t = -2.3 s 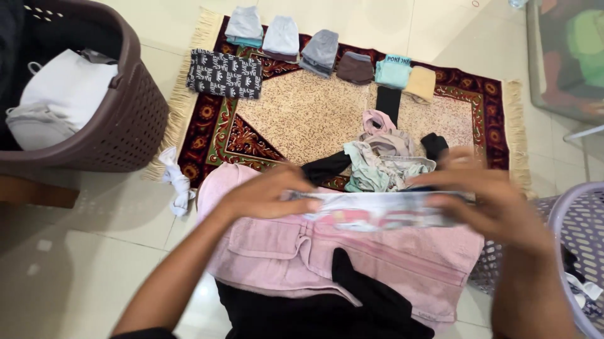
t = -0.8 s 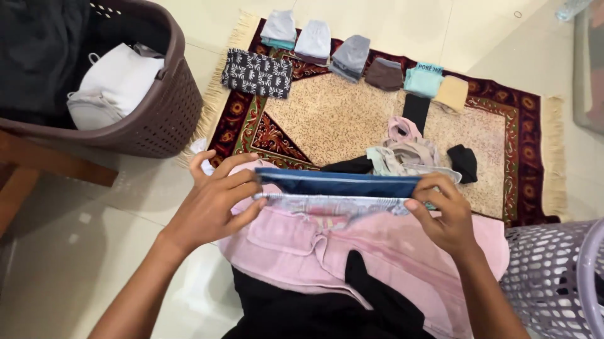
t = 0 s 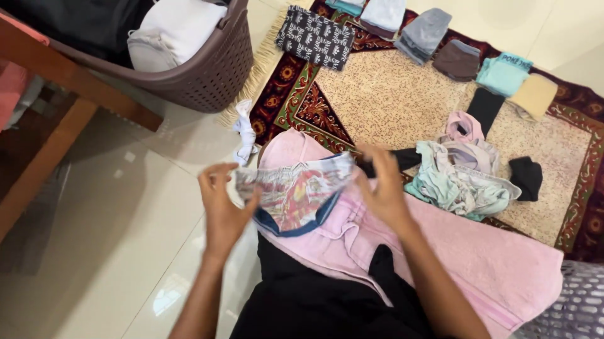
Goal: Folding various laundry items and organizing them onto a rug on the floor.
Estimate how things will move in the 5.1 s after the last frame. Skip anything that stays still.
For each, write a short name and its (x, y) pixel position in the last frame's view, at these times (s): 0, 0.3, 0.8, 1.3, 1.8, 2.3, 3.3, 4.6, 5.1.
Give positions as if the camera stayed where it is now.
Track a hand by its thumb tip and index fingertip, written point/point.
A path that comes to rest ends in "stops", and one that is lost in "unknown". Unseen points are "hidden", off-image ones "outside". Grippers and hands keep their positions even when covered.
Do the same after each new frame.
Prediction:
blue briefs with cartoon print front: (294, 196) (288, 186) (289, 187) (289, 188) (286, 186) (289, 183) (297, 186) (296, 188) (299, 181)
left hand: (258, 189)/(236, 165) (292, 228)/(272, 202) (282, 229)/(290, 206) (273, 194)/(274, 190) (266, 199)/(259, 188) (237, 196)/(233, 192) (283, 183)/(280, 169) (280, 212)/(290, 190) (289, 175)/(285, 169)
right hand: (355, 171)/(360, 147) (302, 230)/(303, 196) (312, 221)/(307, 210) (307, 184)/(305, 182) (297, 178)/(313, 171) (257, 214)/(254, 178) (297, 178)/(295, 171) (302, 205)/(295, 183) (306, 171)/(307, 152)

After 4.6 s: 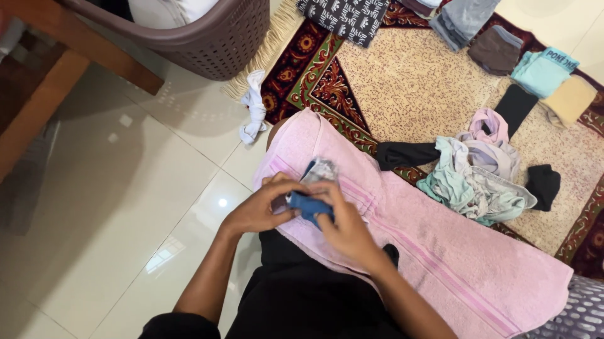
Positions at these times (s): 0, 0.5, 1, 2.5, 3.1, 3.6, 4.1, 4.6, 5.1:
blue briefs with cartoon print front: (313, 193) (317, 185) (315, 177) (392, 147) (489, 35) (480, 12) outside (484, 10) (484, 10)
pale lavender crop top: (492, 158) (492, 158) (492, 158) (492, 158) (492, 158) (492, 158) (492, 158) (492, 158) (502, 166)
left hand: (294, 217)/(307, 194) (306, 176)/(302, 169) (316, 192)/(299, 180) (412, 142)/(401, 106) (427, 110)/(426, 98) (430, 112)/(435, 106) (436, 113)/(440, 106) (431, 121)/(432, 115) (430, 135)/(435, 129)
right hand: (319, 213)/(314, 188) (327, 176)/(330, 154) (317, 190)/(313, 155) (421, 121)/(410, 125) (533, 2)/(528, 11) outside outside (492, 8)/outside (499, 186)/(516, 178)

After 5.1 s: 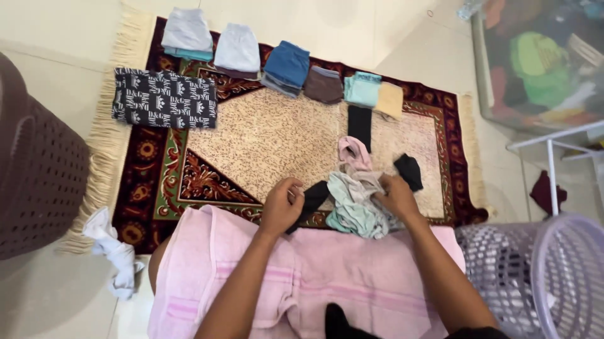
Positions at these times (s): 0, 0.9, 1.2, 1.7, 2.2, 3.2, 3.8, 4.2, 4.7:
pale lavender crop top: (366, 180) (425, 268) outside (393, 306) (392, 327) outside (347, 330) outside outside
left hand: (298, 193)/(300, 185) (374, 240)/(368, 215) (373, 289)/(367, 267) (301, 289)/(296, 249) (367, 338)/(365, 314) outside/(267, 327) outside/(218, 323) (190, 336)/(225, 325) outside/(173, 325)
right hand: (373, 195)/(380, 182) (504, 312)/(498, 298) (424, 265)/(422, 241) (418, 272)/(405, 251) outside/(405, 279) (417, 311)/(398, 287) (404, 284)/(409, 271) (415, 329)/(415, 317) (355, 311)/(377, 301)

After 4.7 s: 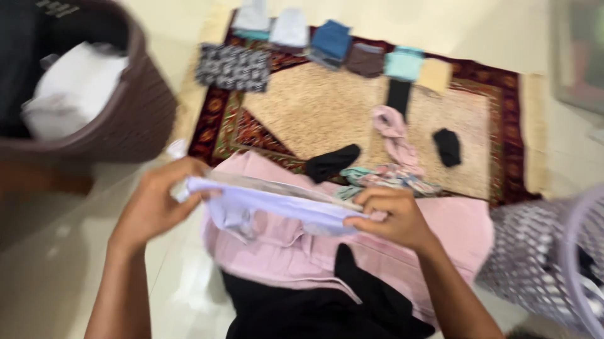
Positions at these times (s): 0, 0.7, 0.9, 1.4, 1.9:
pale lavender crop top: (278, 205) (229, 200) (224, 195) (221, 197) (228, 198)
left hand: (207, 195)/(207, 182) (236, 270)/(221, 257) (218, 273)/(212, 267) (193, 271)/(183, 271) (188, 273)/(178, 277)
right hand: (351, 225)/(372, 220) (274, 197)/(269, 187) (234, 201)/(232, 174) (230, 204)/(229, 175) (234, 199)/(236, 170)

